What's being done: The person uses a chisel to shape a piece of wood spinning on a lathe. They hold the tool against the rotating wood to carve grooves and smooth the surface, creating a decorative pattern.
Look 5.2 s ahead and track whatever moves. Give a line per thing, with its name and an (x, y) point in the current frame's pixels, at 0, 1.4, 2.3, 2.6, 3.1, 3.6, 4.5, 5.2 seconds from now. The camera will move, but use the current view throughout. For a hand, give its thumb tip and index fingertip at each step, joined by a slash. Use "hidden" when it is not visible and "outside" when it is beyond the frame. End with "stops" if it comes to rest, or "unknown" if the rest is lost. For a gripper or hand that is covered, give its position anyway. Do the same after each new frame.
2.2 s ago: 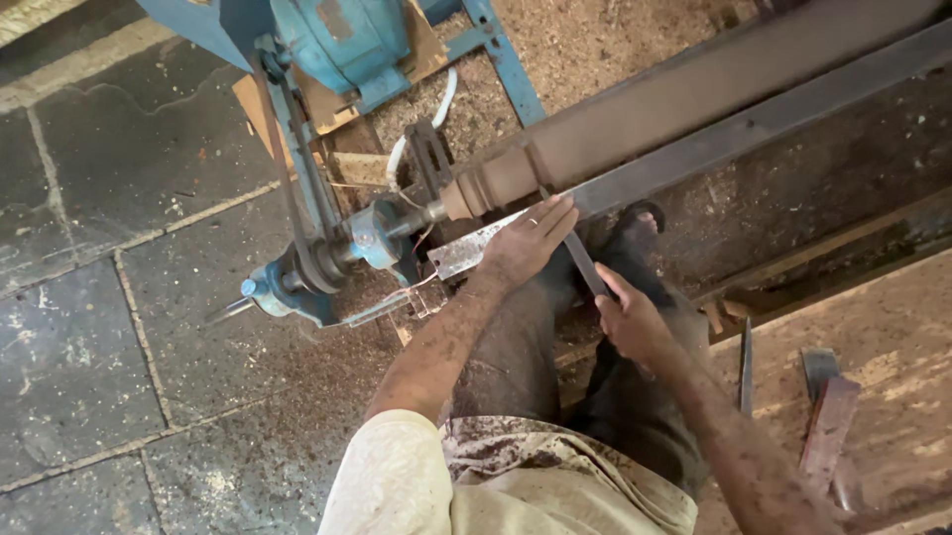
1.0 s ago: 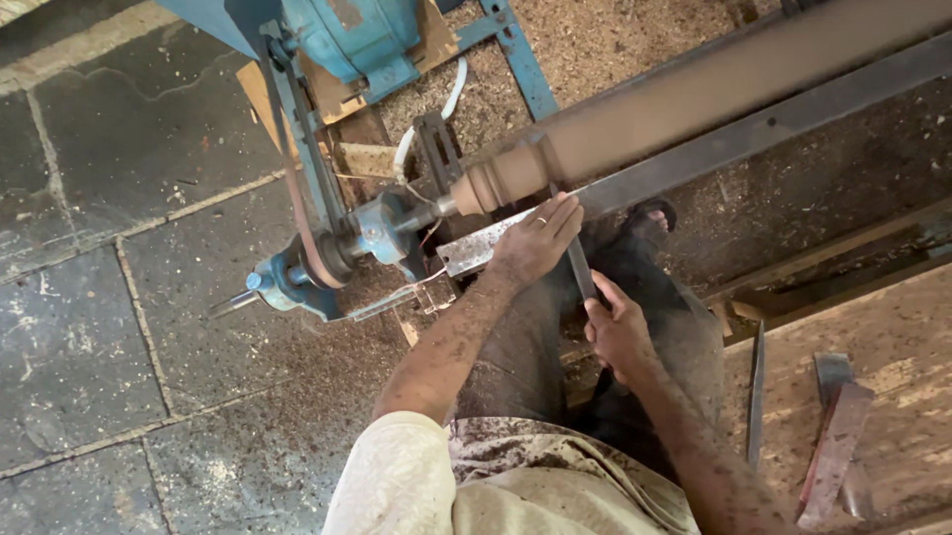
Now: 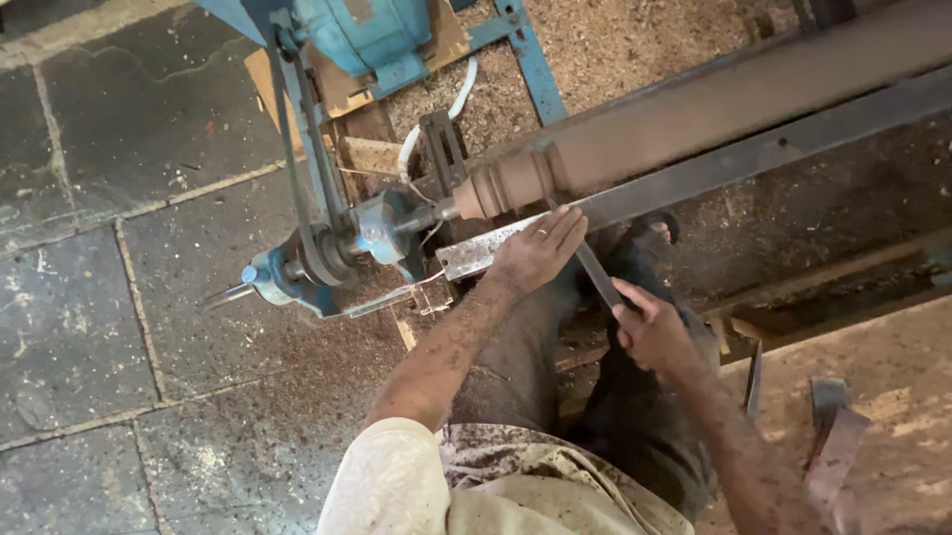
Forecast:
wide flat steel chisel: (598, 276) (571, 285) (574, 297) (621, 303) (739, 428) hidden hidden hidden
narrow steel chisel: (753, 386) (753, 386) (753, 386) (753, 386) (796, 475) outside (591, 417) (520, 261)
left hand: (564, 247)/(580, 219) (574, 243)/(575, 218) (574, 251)/(573, 224) (520, 272)/(531, 240) (438, 396)/(430, 366) (546, 416)/(546, 374) (512, 322)/(518, 295) (549, 287)/(562, 253)
right hand: (616, 309)/(610, 281) (571, 320)/(575, 291) (575, 323)/(576, 294) (630, 342)/(640, 322) (712, 511)/(722, 502) (701, 475)/(706, 477) (567, 357)/(555, 346) (549, 330)/(535, 319)

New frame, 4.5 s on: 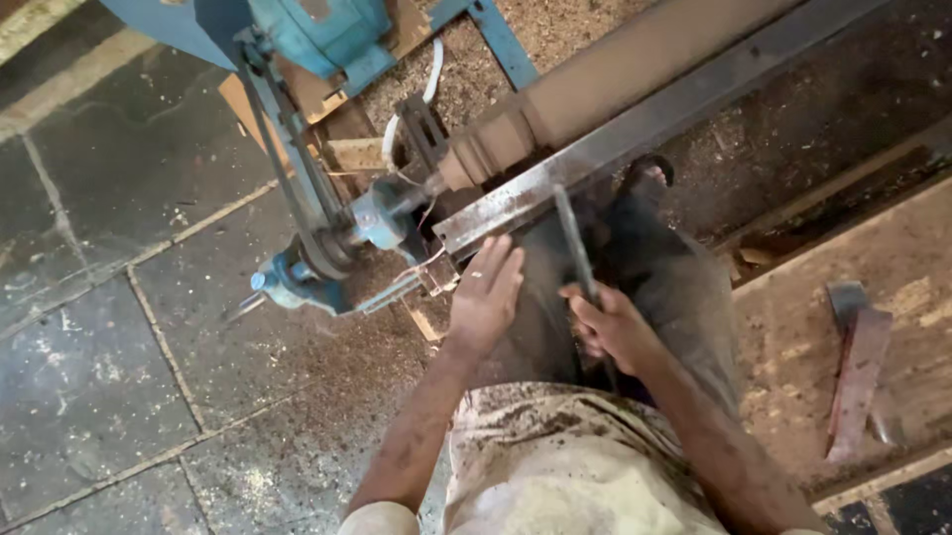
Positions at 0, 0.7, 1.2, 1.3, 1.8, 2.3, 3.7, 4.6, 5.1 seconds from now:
narrow steel chisel: (583, 270) (536, 245) (539, 231) (539, 231) (540, 225) (525, 239) (520, 239) (556, 230) (574, 225)
left hand: (519, 278)/(519, 250) (548, 241)/(554, 206) (551, 232)/(556, 189) (551, 232)/(557, 188) (548, 225)/(555, 188) (542, 221)/(549, 190) (538, 230)/(561, 193) (547, 228)/(567, 193) (543, 230)/(572, 194)
right hand: (575, 302)/(564, 298) (555, 283)/(541, 278) (547, 272)/(550, 245) (548, 271)/(552, 247) (546, 272)/(550, 248) (529, 272)/(539, 248) (524, 263)/(548, 235) (573, 268)/(572, 244) (589, 261)/(584, 237)

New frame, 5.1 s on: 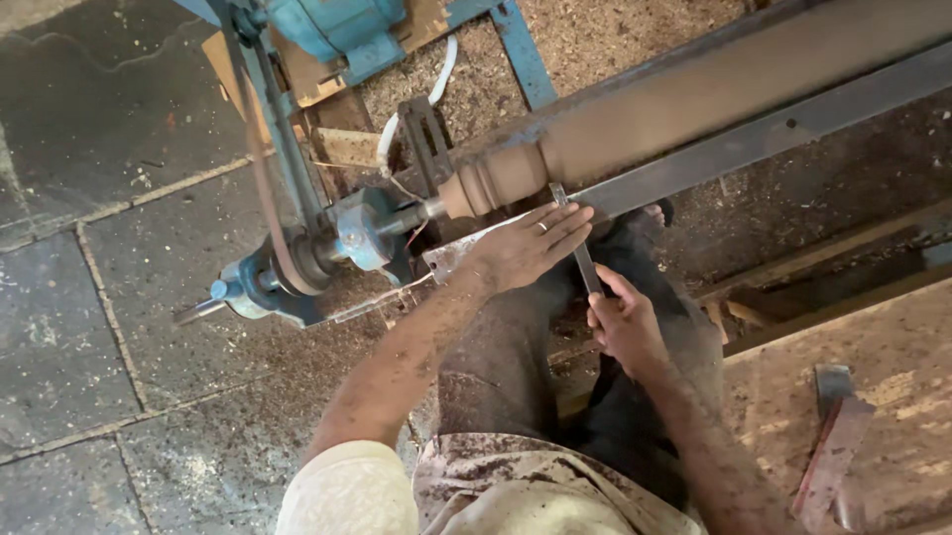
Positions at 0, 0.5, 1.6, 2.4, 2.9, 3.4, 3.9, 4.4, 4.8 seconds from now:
narrow steel chisel: (589, 275) (598, 272) (611, 252) (579, 282) (549, 294) (560, 290) (573, 276) (587, 260) (590, 255)
left hand: (548, 257)/(585, 224) (547, 257)/(592, 226) (556, 268)/(590, 227) (568, 259)/(570, 227) (559, 249)/(551, 222) (560, 253)/(553, 224) (555, 264)/(557, 223) (553, 270)/(568, 219) (551, 268)/(566, 224)
right hand: (592, 298)/(589, 268) (603, 297)/(598, 270) (625, 269)/(614, 246) (577, 300)/(583, 268) (539, 309)/(553, 278) (556, 307)/(565, 279) (569, 294)/(571, 264) (593, 283)/(586, 258) (593, 274)/(588, 247)

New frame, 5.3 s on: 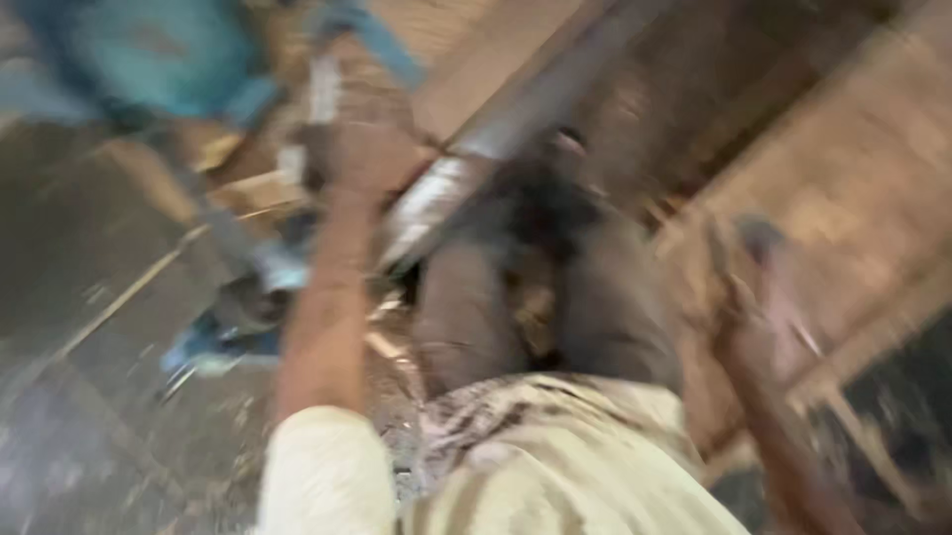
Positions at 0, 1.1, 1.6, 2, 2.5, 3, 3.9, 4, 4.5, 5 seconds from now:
wide flat steel chisel: hidden (609, 282) (525, 207) (524, 188) (483, 224) (485, 211) (476, 222) (480, 222) (489, 209) (492, 202)
narrow steel chisel: (723, 270) (703, 240) (649, 295) stops
left hand: (428, 151)/(393, 128) (595, 292)/(584, 251) (544, 294)/(533, 274) (490, 293)/(479, 288) (443, 191)/(457, 160) (442, 193)/(446, 156) (437, 194)/(448, 154) (439, 195)/(447, 157) (438, 194)/(438, 155) (436, 190)/(433, 153)
right hand: (696, 294)/(700, 267) (675, 281)/(666, 254) (523, 258)/(520, 227) (523, 227)/(518, 231) (494, 246)/(486, 234) (508, 242)/(501, 209) (493, 260)/(490, 227) (497, 252)/(492, 219) (514, 235)/(502, 205) (518, 221)/(501, 193)

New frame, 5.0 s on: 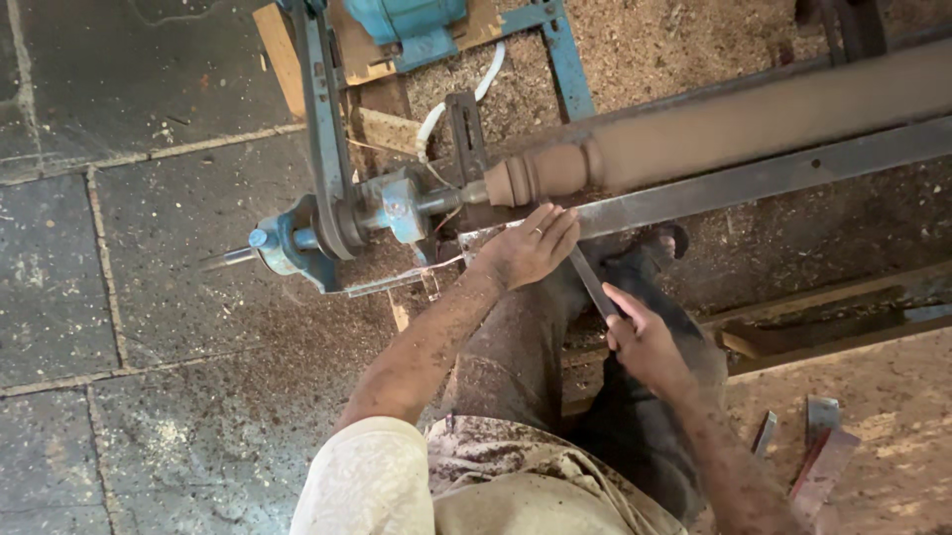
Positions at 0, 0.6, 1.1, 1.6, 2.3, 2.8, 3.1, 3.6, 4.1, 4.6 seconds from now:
wide flat steel chisel: (597, 290) (578, 305) (579, 295) (590, 292) (614, 282) (578, 300) (582, 296) (592, 295) (596, 294) (585, 298)
left hand: (556, 253)/(573, 223) (554, 258)/(587, 237) (552, 255)/(575, 227) (551, 253)/(575, 222) (570, 250)/(574, 214) (561, 263)/(591, 238) (565, 264)/(590, 240) (560, 263)/(585, 239) stops
right hand: (609, 318)/(603, 285) (579, 334)/(584, 304) (584, 331)/(588, 299) (600, 322)/(597, 291) (633, 300)/(620, 273) (575, 335)/(580, 305) (581, 336)/(586, 305) (599, 335)/(601, 302) (610, 333)/(604, 299) (591, 340)/(594, 308)

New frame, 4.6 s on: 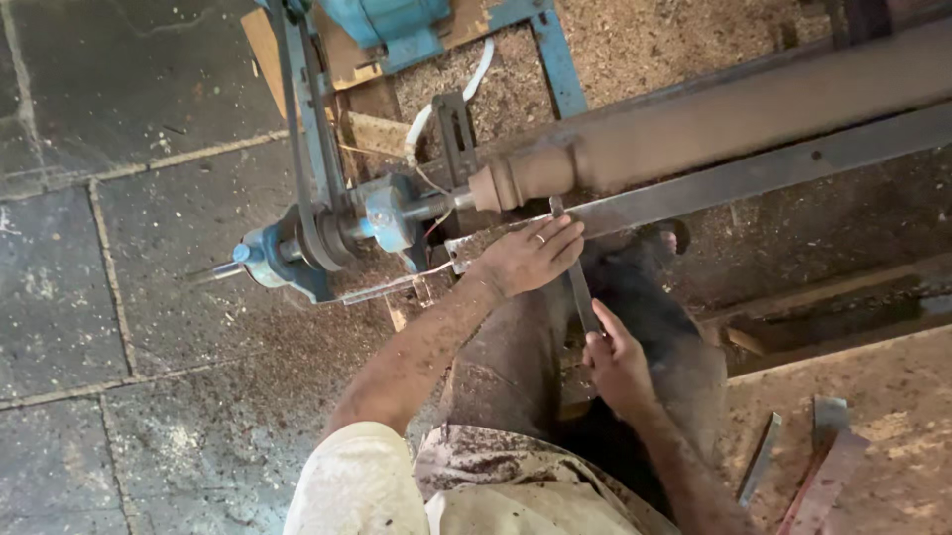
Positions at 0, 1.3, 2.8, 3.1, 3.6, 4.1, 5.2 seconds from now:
wide flat steel chisel: (583, 297) (599, 290) (573, 320) (572, 310) (569, 301) (575, 299) (575, 295)
left hand: (557, 262)/(575, 240) (555, 258)/(571, 231) (527, 284)/(560, 260) (537, 271)/(556, 244) (536, 265)/(551, 236) (536, 263)/(555, 234) (536, 262)/(555, 227)
right hand: (590, 340)/(594, 306) (616, 323)/(609, 289) (584, 351)/(583, 321) (582, 344)/(581, 314) (578, 337)/(577, 308) (584, 336)/(584, 308) (584, 331)/(585, 301)

